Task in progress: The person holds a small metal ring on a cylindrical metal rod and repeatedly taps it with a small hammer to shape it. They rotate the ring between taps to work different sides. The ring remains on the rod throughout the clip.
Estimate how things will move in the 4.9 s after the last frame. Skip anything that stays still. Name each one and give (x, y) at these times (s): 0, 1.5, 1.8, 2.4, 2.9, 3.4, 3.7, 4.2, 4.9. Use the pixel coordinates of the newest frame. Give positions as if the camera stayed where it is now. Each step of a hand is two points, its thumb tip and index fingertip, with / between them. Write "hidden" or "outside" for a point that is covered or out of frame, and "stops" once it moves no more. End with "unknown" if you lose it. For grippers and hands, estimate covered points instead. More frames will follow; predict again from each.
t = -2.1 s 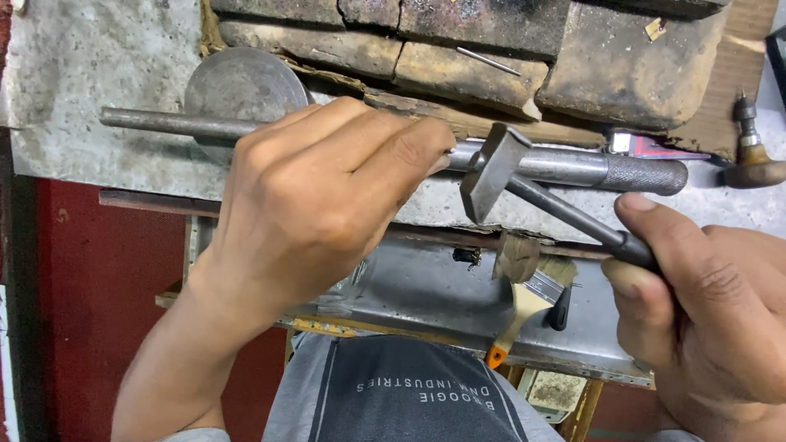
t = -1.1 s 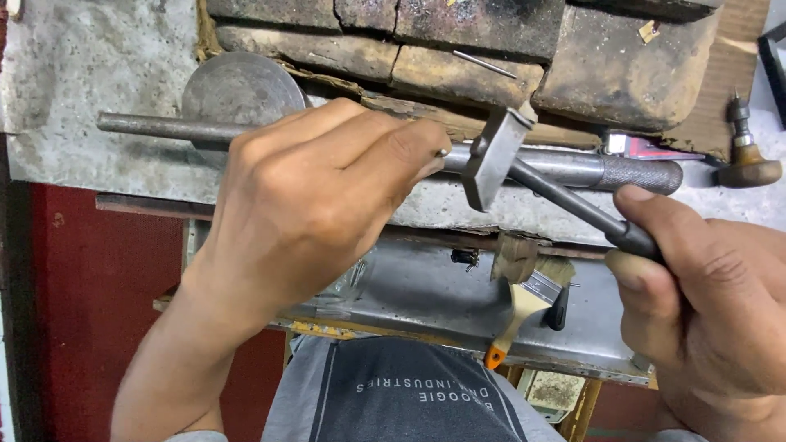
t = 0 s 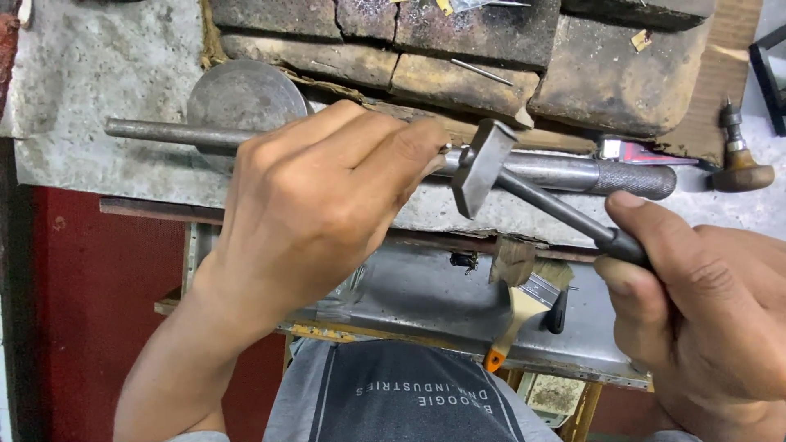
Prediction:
small steel hammer: (531, 195) (686, 111) (682, 111) (711, 109) (686, 113) (730, 202) (560, 299) (409, 268) (418, 267)
gold ring with green stone: hidden (431, 136) (433, 139) (431, 151) (432, 151) (427, 152) (428, 147) (419, 136) (419, 136)
small thin metal punch: (443, 149) (438, 168) (436, 181) (433, 209) (431, 231) (408, 231) (399, 222) (382, 204) (401, 221)
left hand: (419, 125)/(440, 134) (422, 138)/(434, 154) (426, 147)/(430, 157) (415, 200)/(415, 173) (427, 186)/(426, 197) (405, 202)/(416, 194) (402, 199)/(415, 193) (372, 181)/(387, 172) (395, 190)/(403, 185)
right hand: (623, 268)/(627, 196) (694, 184)/(676, 144) (694, 182)/(677, 145) (707, 186)/(691, 157) (694, 186)/(686, 173) (659, 201)/(674, 188) (556, 218)/(585, 229) (454, 165)/(425, 148) (441, 173)/(440, 146)

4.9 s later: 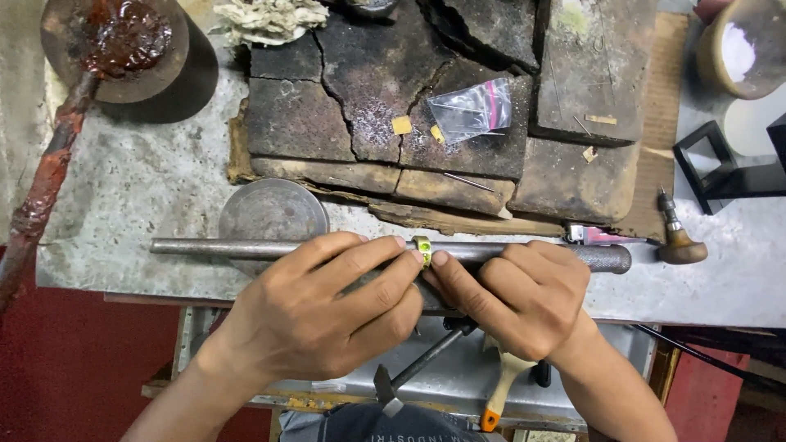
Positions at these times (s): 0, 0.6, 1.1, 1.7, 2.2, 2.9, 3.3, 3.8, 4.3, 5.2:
small steel hammer: (425, 360) (430, 361) (429, 360) (431, 360) (531, 347) (579, 333) (596, 324) (542, 341) (504, 322) (497, 305)
gold ring with green stone: (422, 250) (429, 252) (429, 248) (432, 250) (430, 258) (429, 261) stops
small thin metal punch: (415, 330) (429, 332) (438, 328) (429, 326) (435, 296) (448, 278) (449, 293) (448, 299) (449, 302) (450, 290)
left hand: (410, 306)/(413, 295) (422, 310)/(421, 295) (426, 312)/(426, 290) (419, 309)/(422, 292) (427, 282)/(435, 280) (450, 263)/(432, 272) (412, 257)/(431, 281) (402, 268)/(426, 286) (416, 270)/(426, 288) (427, 266)/(432, 279)
right hand: (439, 272)/(438, 253) (448, 273)/(442, 255) (462, 276)/(442, 252) (452, 272)/(444, 252) (532, 268)/(554, 258) (575, 317)/(604, 279) (624, 332)/(619, 302) (613, 386)/(640, 328) (566, 366)/(571, 319) (573, 358)/(576, 310)

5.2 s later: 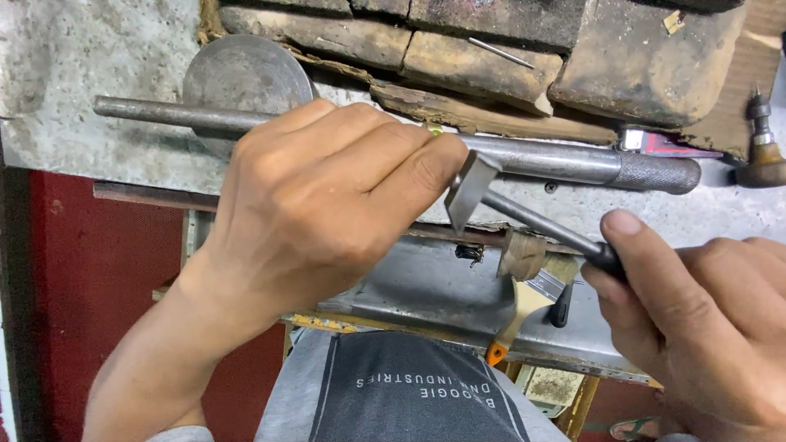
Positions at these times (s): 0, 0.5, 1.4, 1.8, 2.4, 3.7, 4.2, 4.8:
small steel hammer: (522, 215) (550, 225) (555, 210) (577, 221) (561, 191) (549, 175) (547, 168) (574, 151)
small thin metal punch: (463, 167) (465, 161) (459, 145) (463, 147) (463, 132) (461, 119) (466, 120) (468, 122)
left hand: (432, 129)/(439, 154) (404, 105)/(427, 158) (423, 112)/(436, 148) (404, 106)/(429, 149) (457, 122)/(452, 130) (445, 126)/(430, 143) (443, 132)/(440, 134) (443, 130)/(440, 126)
right hand: (610, 280)/(626, 221) (631, 289)/(657, 215) (639, 279)/(659, 208) (660, 282)/(687, 214) (641, 266)/(653, 193) (638, 246)/(654, 181) (636, 242)/(654, 175) (678, 228)/(681, 159)

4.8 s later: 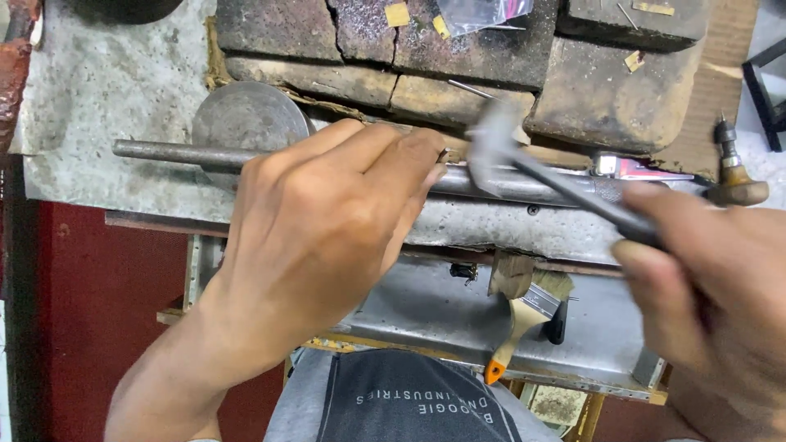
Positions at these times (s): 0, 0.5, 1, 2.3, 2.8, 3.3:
small steel hammer: (543, 176) (611, 169) (528, 189) (528, 155) (563, 164) (568, 236)
tapered steel ring mandrel: (411, 176) (411, 176) (416, 159) (420, 169) stops
small thin metal punch: (442, 153) (424, 157) (415, 171) hidden hidden hidden
left hand: (421, 160)/(417, 158) (430, 164)/(419, 161) (418, 170)/(422, 165) (424, 162)/(430, 158) (426, 149)/(436, 149) (416, 145)/(434, 160)
right hand: (635, 244)/(637, 182) (597, 226)/(632, 227) (522, 196)/(589, 206) (521, 208)/(593, 205) (633, 239)/(622, 215) (660, 282)/(673, 219)

